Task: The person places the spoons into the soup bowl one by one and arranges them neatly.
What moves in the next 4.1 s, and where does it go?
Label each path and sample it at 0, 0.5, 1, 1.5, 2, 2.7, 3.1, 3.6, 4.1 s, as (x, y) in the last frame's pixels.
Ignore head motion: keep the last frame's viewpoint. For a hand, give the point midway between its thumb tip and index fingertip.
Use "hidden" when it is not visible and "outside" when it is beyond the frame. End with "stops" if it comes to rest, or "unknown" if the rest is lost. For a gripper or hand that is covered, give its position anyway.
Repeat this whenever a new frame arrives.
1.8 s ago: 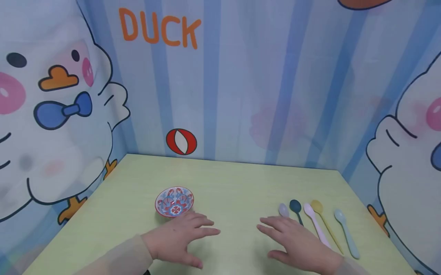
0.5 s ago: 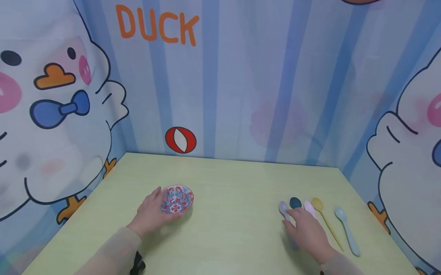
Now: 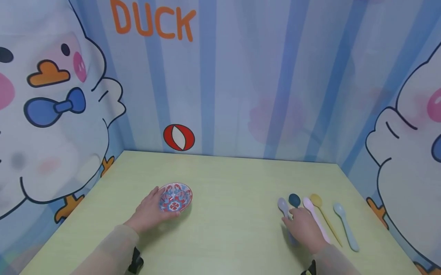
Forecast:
red and blue patterned bowl: (174, 199) (174, 198) (182, 200) (196, 204) (212, 207) (227, 214) (231, 217) stops
lavender spoon: (287, 218) (287, 219) (285, 219) (283, 219) (281, 214) (274, 208) (273, 205) (278, 199) (280, 196)
left hand: (176, 195) (172, 196) (179, 196) (193, 199) (207, 202) (220, 208) (223, 211) (224, 211) (226, 214)
right hand: (281, 211) (281, 220) (281, 218) (277, 217) (274, 211) (270, 205) (271, 202) (279, 196) (282, 192)

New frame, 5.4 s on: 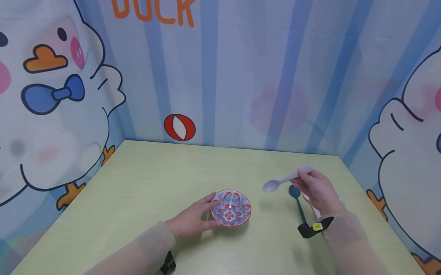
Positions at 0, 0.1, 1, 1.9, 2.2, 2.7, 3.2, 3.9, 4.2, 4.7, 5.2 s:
lavender spoon: (288, 178) (288, 179) (262, 175) (236, 190) (232, 192) (232, 195) (233, 198) stops
right hand: (291, 169) (291, 166) (265, 157) (233, 167) (230, 169) (230, 172) (231, 172) (238, 170) (246, 171) (260, 175) (273, 179)

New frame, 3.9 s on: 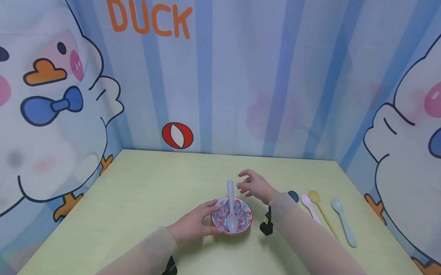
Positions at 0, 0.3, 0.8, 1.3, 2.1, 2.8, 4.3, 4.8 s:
dark teal spoon: (295, 199) (295, 199) (295, 199) (295, 199) (295, 199) (295, 199) (290, 212) (290, 211)
right hand: (236, 176) (244, 177) (258, 181) (271, 184) (286, 193) (293, 200) (294, 218) (296, 218)

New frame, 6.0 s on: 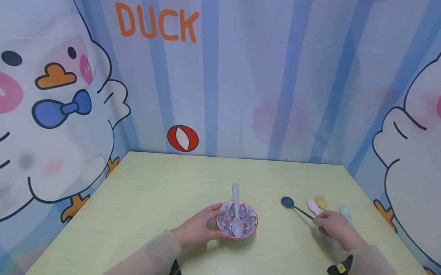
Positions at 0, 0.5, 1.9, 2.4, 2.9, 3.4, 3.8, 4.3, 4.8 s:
dark teal spoon: (306, 214) (308, 208) (305, 203) (304, 196) (291, 190) (277, 189) (268, 192) (259, 198) (254, 202)
right hand: (307, 215) (310, 206) (315, 188) (313, 182) (301, 173) (287, 172) (275, 173) (265, 177) (260, 180)

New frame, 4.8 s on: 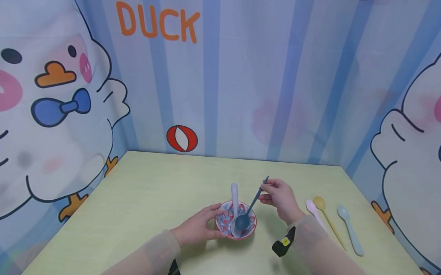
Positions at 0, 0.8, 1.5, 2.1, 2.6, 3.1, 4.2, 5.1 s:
dark teal spoon: (253, 202) (246, 208) (243, 207) (240, 208) stops
right hand: (259, 180) (250, 183) (244, 183) (240, 183) (238, 184) (237, 185) (247, 186) (269, 191)

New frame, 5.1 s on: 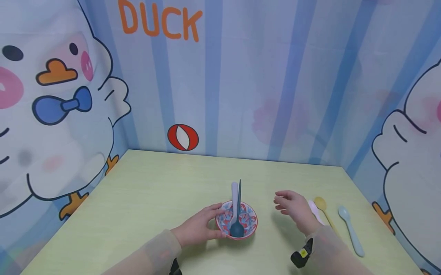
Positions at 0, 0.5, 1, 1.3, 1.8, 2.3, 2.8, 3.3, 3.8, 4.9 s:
right hand: (270, 191) (290, 194) (308, 200) (316, 207) (318, 217) (314, 221) (313, 222) (312, 223) (312, 225) (320, 212)

